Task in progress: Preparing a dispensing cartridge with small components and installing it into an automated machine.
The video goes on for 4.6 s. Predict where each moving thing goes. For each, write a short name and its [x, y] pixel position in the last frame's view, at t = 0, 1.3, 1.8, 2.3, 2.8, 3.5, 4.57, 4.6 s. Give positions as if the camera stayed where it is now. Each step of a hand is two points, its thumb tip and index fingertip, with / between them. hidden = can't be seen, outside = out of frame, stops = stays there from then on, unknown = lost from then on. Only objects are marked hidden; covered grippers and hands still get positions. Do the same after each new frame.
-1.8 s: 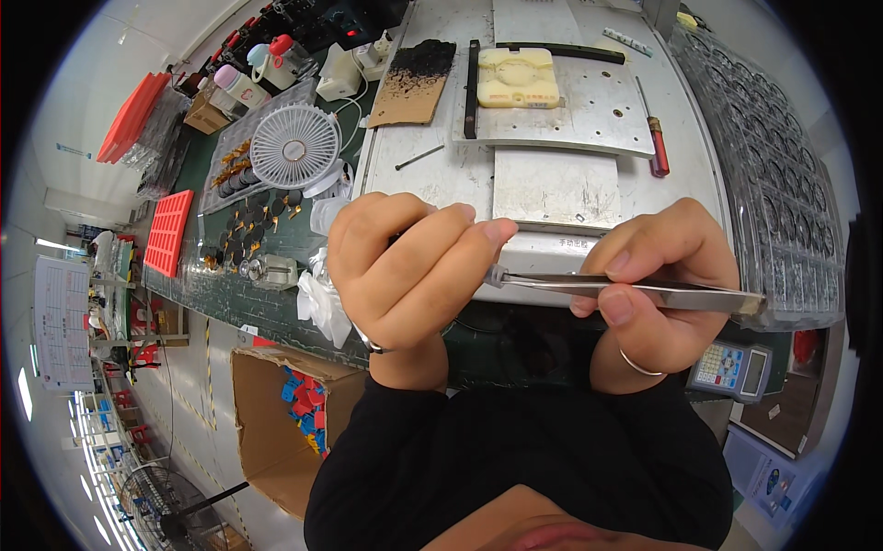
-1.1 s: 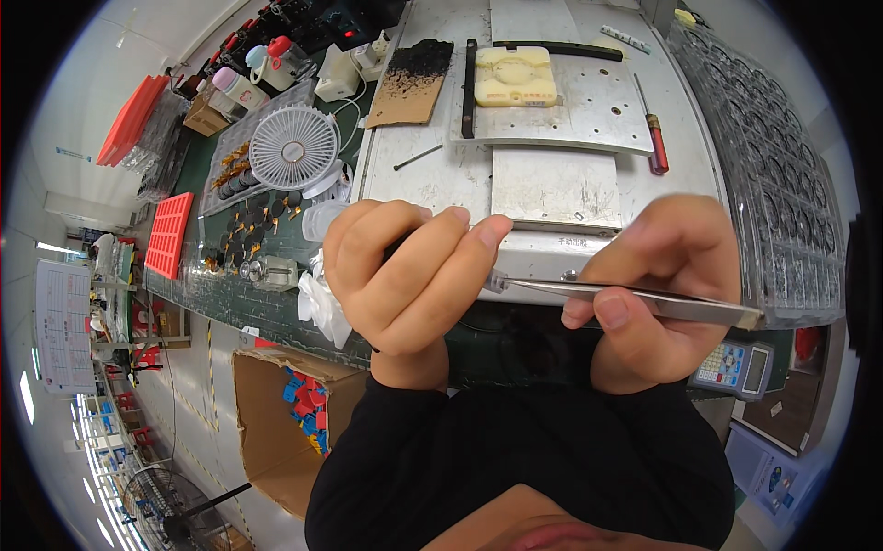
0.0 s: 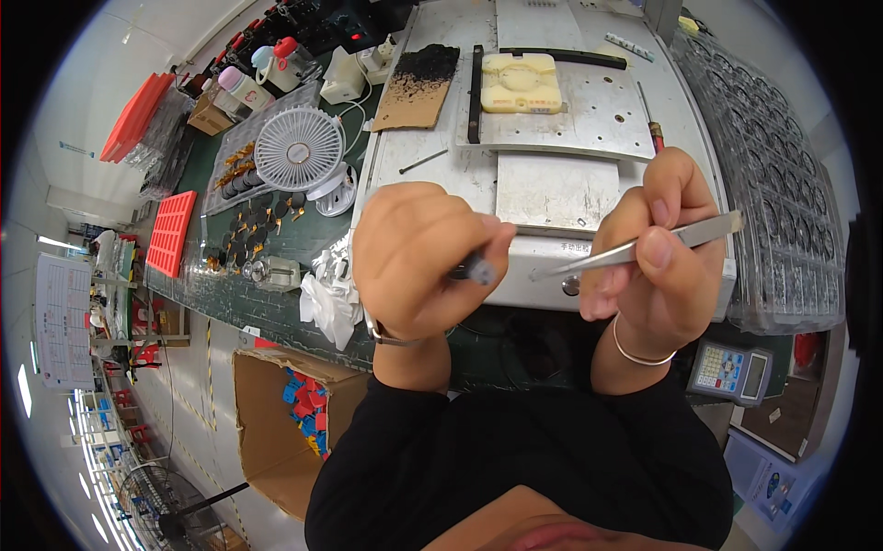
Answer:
black glue syringe cartridge: [462, 264] [455, 255] [457, 246] [451, 242] [476, 232] [591, 256] [594, 223] [590, 223]
metal tweezers: [642, 248] [590, 320] [584, 311] [597, 299] [551, 287] hidden [662, 282] [660, 283]
left hand: [503, 222]/[495, 217] [523, 227]/[505, 204] [512, 227]/[498, 206] [501, 226]/[490, 215] [490, 237]/[512, 189] [392, 397]/[407, 227] outside/[261, 327] outside/[238, 345]
right hand: [649, 242]/[661, 210] [554, 315]/[579, 297] [550, 303]/[565, 289] [559, 307]/[576, 288] [531, 279]/[525, 224] [558, 288]/[597, 204] [568, 238]/[592, 174] [567, 239]/[593, 174]

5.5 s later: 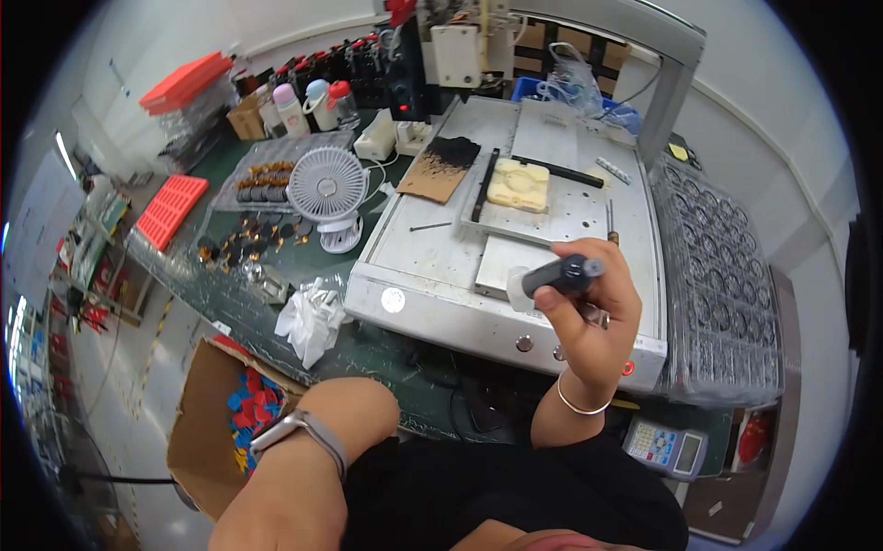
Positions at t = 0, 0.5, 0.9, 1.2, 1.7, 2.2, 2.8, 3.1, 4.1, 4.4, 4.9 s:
black glue syringe cartridge: [555, 278] [486, 268] [465, 289] [461, 294] [459, 293] [444, 275] [416, 268] [437, 284] [213, 369] [156, 438] [214, 343]
metal tweezers: [595, 314] [575, 337] [566, 299] [542, 336] [545, 335] [533, 334] [561, 317] [557, 325] [451, 426] [429, 398] [406, 369]
left hand: outside [526, 275]/[521, 262] [498, 263]/[484, 272] [491, 265]/[477, 273] [485, 260]/[474, 271] [464, 247]/[465, 261] [458, 251]/[439, 255] [484, 307]/[491, 284] [246, 344]/[235, 343] [157, 418]/[153, 438] [230, 289]/[218, 301]
right hand: [536, 293]/[557, 253] [560, 302]/[575, 238] [607, 311]/[557, 286] [524, 342]/[530, 317] [530, 342]/[542, 314] [503, 331]/[518, 310] [539, 331]/[564, 295] [525, 331]/[552, 303] [425, 410]/[412, 396] [395, 400]/[390, 392] [401, 516]/[366, 503]

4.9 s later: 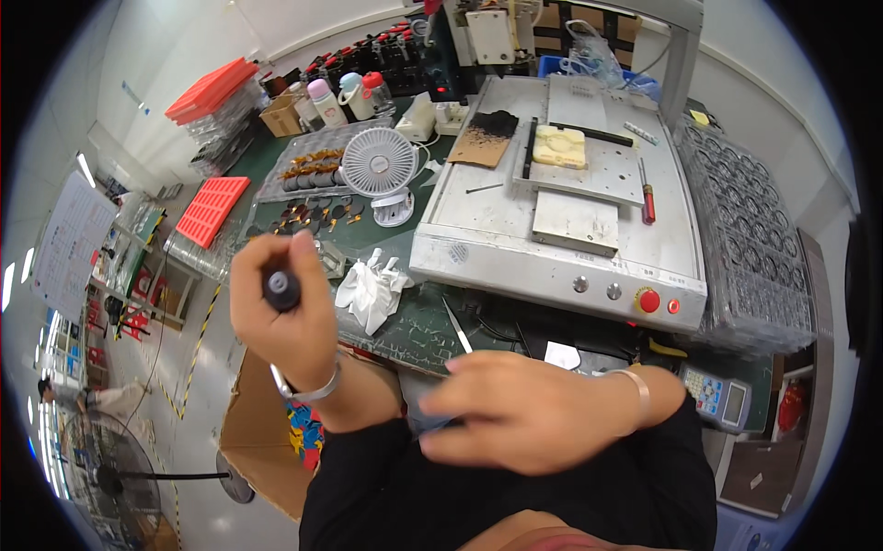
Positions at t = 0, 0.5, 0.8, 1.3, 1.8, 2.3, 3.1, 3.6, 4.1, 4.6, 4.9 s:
black glue syringe cartridge: [283, 287] [305, 260] [295, 257] [420, 199] [442, 153] [436, 165] [405, 166] [446, 167] stops
yellow-handled pliers: [657, 354] [657, 354] [657, 354] [657, 354] [631, 361] [641, 312] [636, 351] stops
left hand: [300, 232]/[287, 245] [334, 203]/[315, 209] [275, 225]/[261, 224] [452, 206]/[421, 158] [425, 140]/[412, 120] [433, 175]/[421, 118] [413, 159]/[356, 126] [466, 173]/[436, 131] [466, 175]/[441, 128] [466, 178]/[447, 133] [474, 174]/[462, 133]
right hand: [479, 452]/[445, 437] [527, 352]/[538, 313] [662, 300]/[679, 297] [643, 408]/[668, 339] [649, 394]/[655, 355] [652, 355]/[663, 305] [617, 169]/[634, 172] [586, 87]/[595, 75] [650, 97]/[658, 94] [572, 85]/[594, 89] [588, 82]/[603, 83]

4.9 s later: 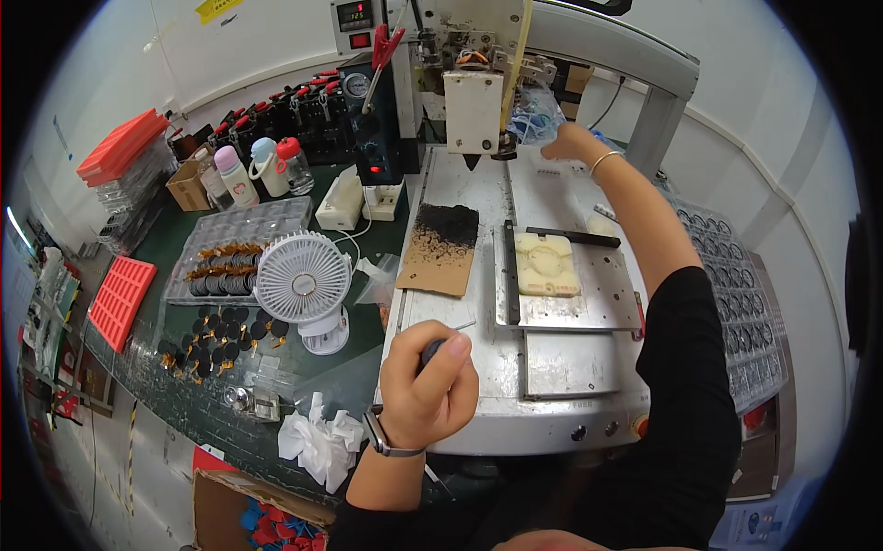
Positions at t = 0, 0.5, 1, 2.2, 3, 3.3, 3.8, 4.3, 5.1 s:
black glue syringe cartridge: [432, 354] [446, 373] [452, 357] [462, 358] [470, 360] [467, 359] [498, 381] [513, 406] [507, 401]
small clear plastic needle box: [550, 165] [569, 242] [608, 304] stops
metal dispensing needle tip: hidden hidden hidden hidden [629, 274] [622, 341] [594, 391] [556, 435] [586, 415]
left hand: [454, 348]/[458, 328] [459, 347]/[465, 314] [463, 341]/[468, 303] [466, 345]/[485, 316] [476, 344]/[498, 314] [472, 345]/[492, 313] [514, 380]/[509, 359] [527, 406]/[532, 385] [525, 413]/[557, 389]
right hand: [545, 156]/[559, 155] [579, 262]/[574, 221] [611, 321]/[605, 272] [613, 310]/[616, 295] [624, 287]/[625, 282] [625, 354]/[629, 349] [609, 403]/[606, 390] [577, 440]/[578, 429] [593, 425]/[597, 423]

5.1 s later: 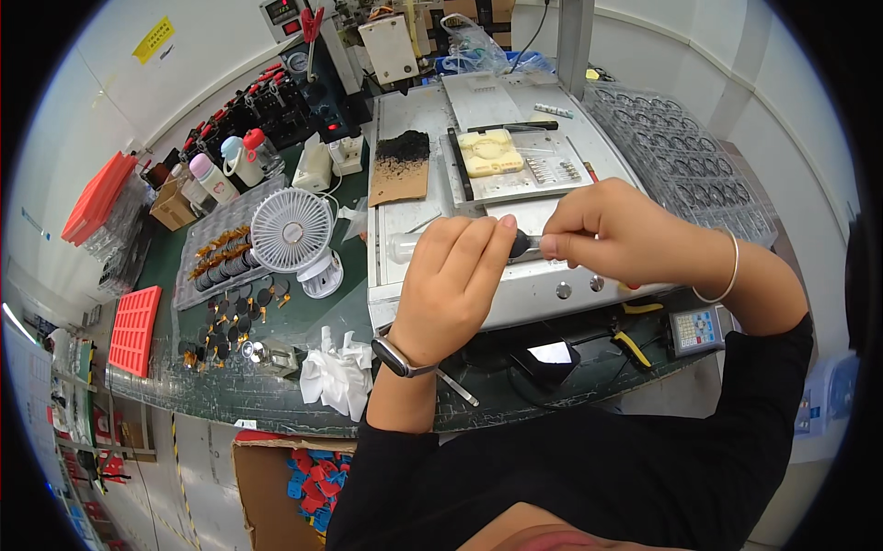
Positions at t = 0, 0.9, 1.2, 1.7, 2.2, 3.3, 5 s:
black glue syringe cartridge: [466, 247] [467, 253] [516, 297] [532, 333] [528, 339] [569, 315] [554, 348]
yellow-handled pliers: [626, 331] [629, 324] [625, 337] [635, 296] [624, 299] [614, 331] [621, 299]
metal dispensing needle tip: [544, 244] [466, 197] [541, 226] [576, 271] [569, 274] [561, 286] [583, 292]
left hand: [490, 260]/[504, 221] [474, 250]/[458, 205] [518, 259]/[538, 244] [530, 285]/[575, 294] [518, 299]/[568, 295] [582, 325]/[555, 309] [568, 362]/[560, 368]
right hand: [552, 249]/[560, 253] [633, 366]/[642, 328] [637, 370]/[638, 303] [655, 335]/[633, 297] [652, 341]/[621, 294] [621, 363]/[625, 337] [658, 341]/[639, 288]

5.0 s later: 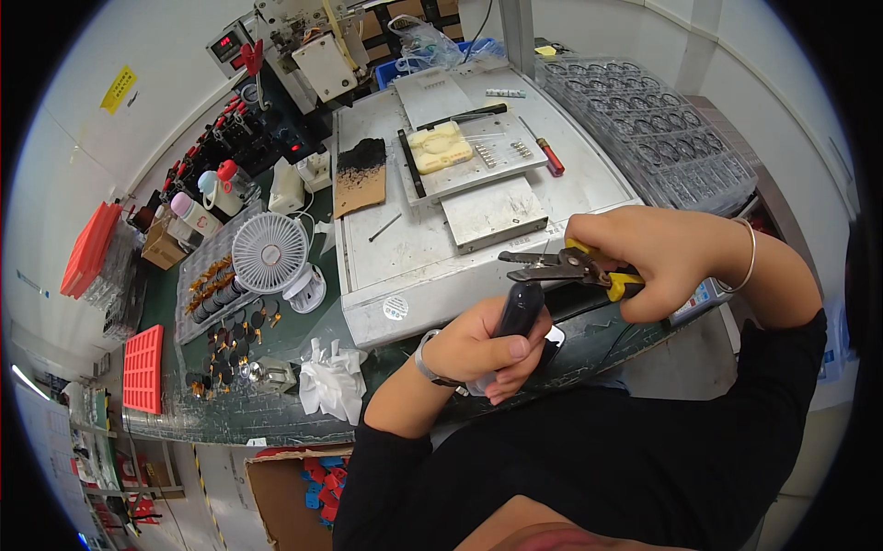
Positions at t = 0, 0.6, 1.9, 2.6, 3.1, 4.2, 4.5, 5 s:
black glue syringe cartridge: [510, 328] [508, 273] [473, 322] [463, 317] [469, 310] [476, 295] [461, 311] [465, 306]
yellow-handled pliers: [582, 270] [573, 264] [539, 241] [519, 232] [533, 239] [609, 267] [602, 272] [584, 240]
metal dispensing needle tip: [533, 269] [525, 238] [493, 256] [475, 243] [486, 234] [479, 227] [456, 231] [458, 237]
left hand: [524, 341]/[523, 347] [526, 277]/[495, 273] [459, 318]/[487, 344] [430, 294]/[476, 340] [470, 270]/[490, 317] [480, 289]/[494, 266] [448, 300]/[491, 282] [491, 318]/[467, 278]
right hand: [624, 308]/[598, 256] [590, 300]/[584, 265] [560, 271]/[531, 231] [550, 262]/[518, 226] [565, 286]/[545, 262] [636, 305]/[614, 248] [631, 311]/[608, 253] [614, 289]/[582, 228]

